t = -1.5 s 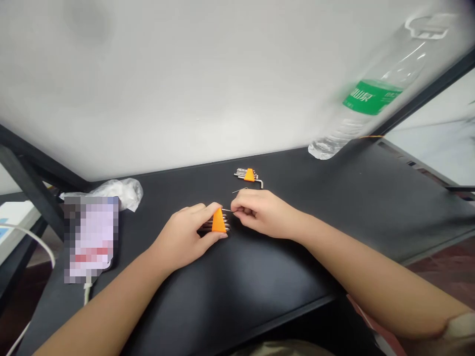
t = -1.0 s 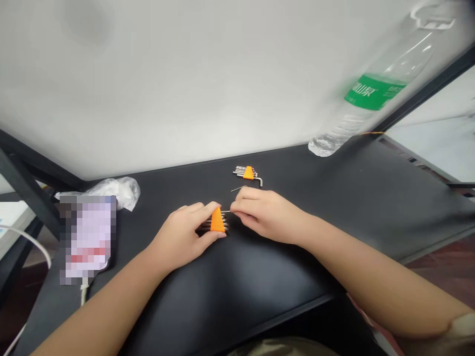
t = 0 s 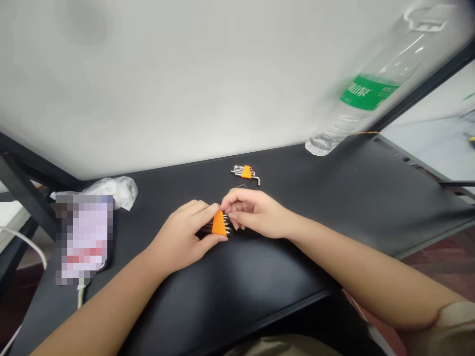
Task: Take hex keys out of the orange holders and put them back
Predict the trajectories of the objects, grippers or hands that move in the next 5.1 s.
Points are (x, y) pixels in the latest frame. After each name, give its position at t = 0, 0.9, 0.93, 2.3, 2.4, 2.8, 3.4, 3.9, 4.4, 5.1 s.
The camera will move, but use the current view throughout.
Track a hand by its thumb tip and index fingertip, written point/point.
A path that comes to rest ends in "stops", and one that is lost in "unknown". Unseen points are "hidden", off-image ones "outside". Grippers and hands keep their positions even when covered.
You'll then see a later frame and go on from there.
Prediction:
tiny silver hex key: (237, 187) (237, 187) (237, 187) (233, 203) (239, 204) (241, 207) (223, 210) (216, 212) (216, 217) (217, 219)
right hand: (231, 217)/(225, 212) (243, 198)/(241, 193) (244, 197)/(240, 190) (251, 201)/(245, 202) (249, 203)/(241, 202) (255, 209)/(251, 210) (237, 211)/(233, 202) (238, 214)/(232, 214) (238, 217)/(233, 216) (239, 222)/(230, 225)

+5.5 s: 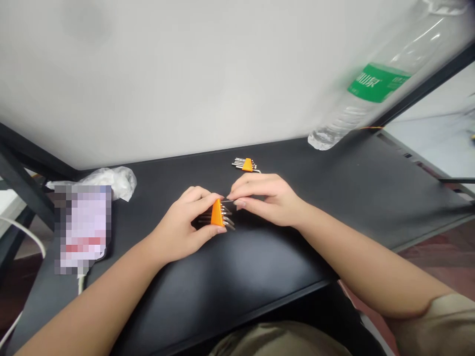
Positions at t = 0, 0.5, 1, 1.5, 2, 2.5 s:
orange hex key holder: (217, 214) (205, 199) (184, 184) stops
orange hex key holder: (248, 165) (248, 165) (246, 176) (244, 180) (223, 207) (219, 208)
left hand: (226, 229)/(229, 204) (210, 209)/(210, 186) (189, 190)/(181, 169) (206, 204)/(206, 198) (219, 221)/(222, 206) (218, 218)/(213, 213)
right hand: (238, 209)/(226, 204) (265, 159)/(262, 154) (257, 177)/(248, 173) (252, 188)/(246, 188) (230, 212)/(223, 204) (230, 206)/(230, 212)

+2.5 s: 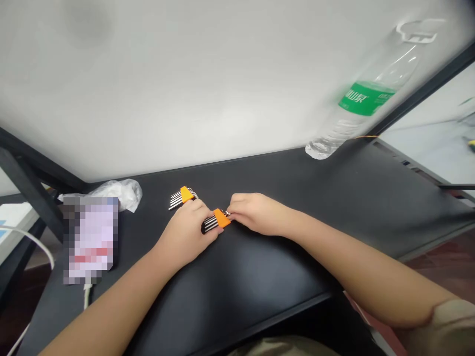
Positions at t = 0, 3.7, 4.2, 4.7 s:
orange hex key holder: (222, 218) (214, 216) (211, 214) (211, 213)
left hand: (221, 227)/(215, 222) (216, 215)/(214, 210) (215, 215)/(213, 209) (212, 213)/(207, 210)

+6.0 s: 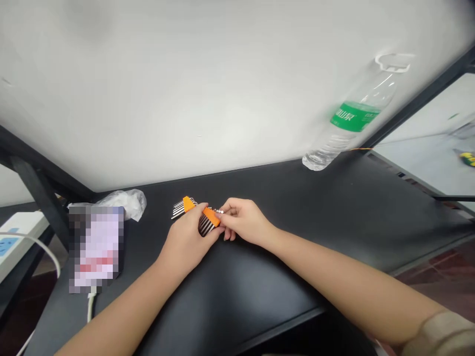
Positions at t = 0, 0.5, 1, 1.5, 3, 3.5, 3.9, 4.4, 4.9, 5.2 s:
large silver hex key: (221, 222) (221, 210) (226, 219) stops
long silver hex key: hidden hidden hidden (223, 207) hidden (225, 216) stops
medium silver hex key: hidden hidden hidden hidden (219, 217) (229, 212) (226, 215) stops
slim silver hex key: hidden hidden hidden hidden hidden hidden hidden (219, 215) (228, 205) (230, 204)
left hand: (220, 228)/(209, 207) (203, 224)/(203, 208) (211, 227)/(209, 207) (207, 226)/(207, 209) (212, 228)/(215, 216) (209, 225)/(209, 211) (210, 226)/(209, 209) (215, 231)/(216, 226) (211, 228)/(210, 211) (211, 227)/(210, 210)
right hand: (215, 215)/(219, 218) (234, 205)/(229, 207) (226, 223)/(221, 214) (240, 205)/(237, 206) (226, 215)/(222, 217) (244, 212)/(244, 213) (236, 218)/(230, 218) (223, 221)/(222, 219) (244, 211)/(241, 211) (240, 210)/(240, 207)

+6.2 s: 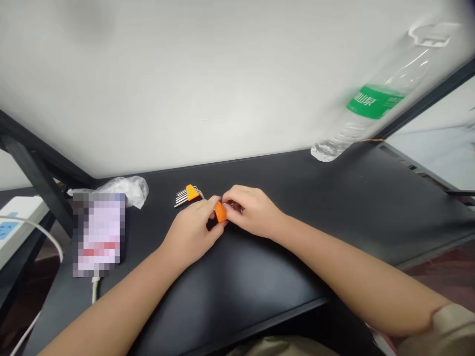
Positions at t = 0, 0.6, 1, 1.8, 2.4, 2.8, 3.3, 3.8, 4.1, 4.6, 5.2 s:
small silver hex key: (224, 204) (225, 204) (235, 196) (236, 195) (235, 204) stops
thin silver hex key: hidden hidden hidden hidden hidden hidden (227, 203) (241, 200) (244, 201) (237, 202) (235, 205)
left hand: (221, 221)/(220, 220) (222, 221)/(224, 209) (218, 216)/(217, 201) (218, 216)/(217, 199) (219, 216)/(217, 198) (222, 219)/(221, 199) (224, 223)/(226, 212) (220, 219)/(220, 199) stops
right hand: (229, 207)/(228, 210) (232, 206)/(230, 211) (251, 193)/(249, 197) (243, 203)/(242, 203) (241, 211)/(234, 210) (236, 208)/(230, 206) (234, 209)/(228, 206) (250, 196)/(244, 195) (257, 198)/(254, 201) (251, 210)/(255, 213) (241, 215)/(239, 212)

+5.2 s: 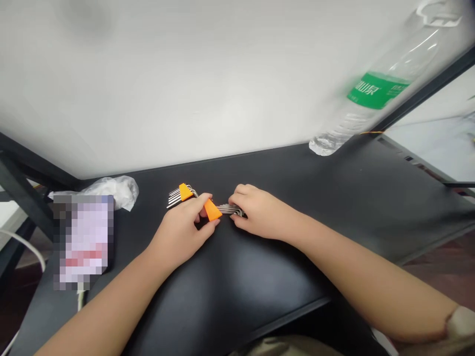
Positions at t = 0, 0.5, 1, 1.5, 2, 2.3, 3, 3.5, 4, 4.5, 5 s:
orange hex key holder: (212, 210) (221, 218) (219, 217) (210, 208) (207, 205) (207, 204) (206, 203) (207, 205) (207, 203) (212, 213) (206, 207)
large silver hex key: (229, 213) (229, 213) (229, 213) (229, 213) (229, 213) (228, 208) (232, 204) (230, 204) (230, 203) (223, 215) (228, 208)
tiny silver hex key: hidden (224, 205) (225, 204) (235, 199) (233, 202) hidden hidden hidden hidden hidden hidden
left hand: (214, 221)/(214, 199) (217, 226)/(223, 205) (215, 223)/(220, 201) (211, 219)/(210, 196) (209, 215)/(207, 192) (210, 215)/(207, 193) (209, 214)/(208, 192) (209, 215)/(211, 192) (211, 214)/(210, 191) (211, 223)/(217, 197) (209, 215)/(209, 201)
right hand: (237, 216)/(235, 213) (225, 214)/(226, 216) (234, 209)/(234, 213) (247, 201)/(248, 200) (242, 210)/(239, 207) (242, 207)/(240, 207) (246, 197)/(241, 202) (242, 201)/(239, 202) (243, 201)/(240, 201) (226, 215)/(225, 209) (244, 209)/(244, 210)

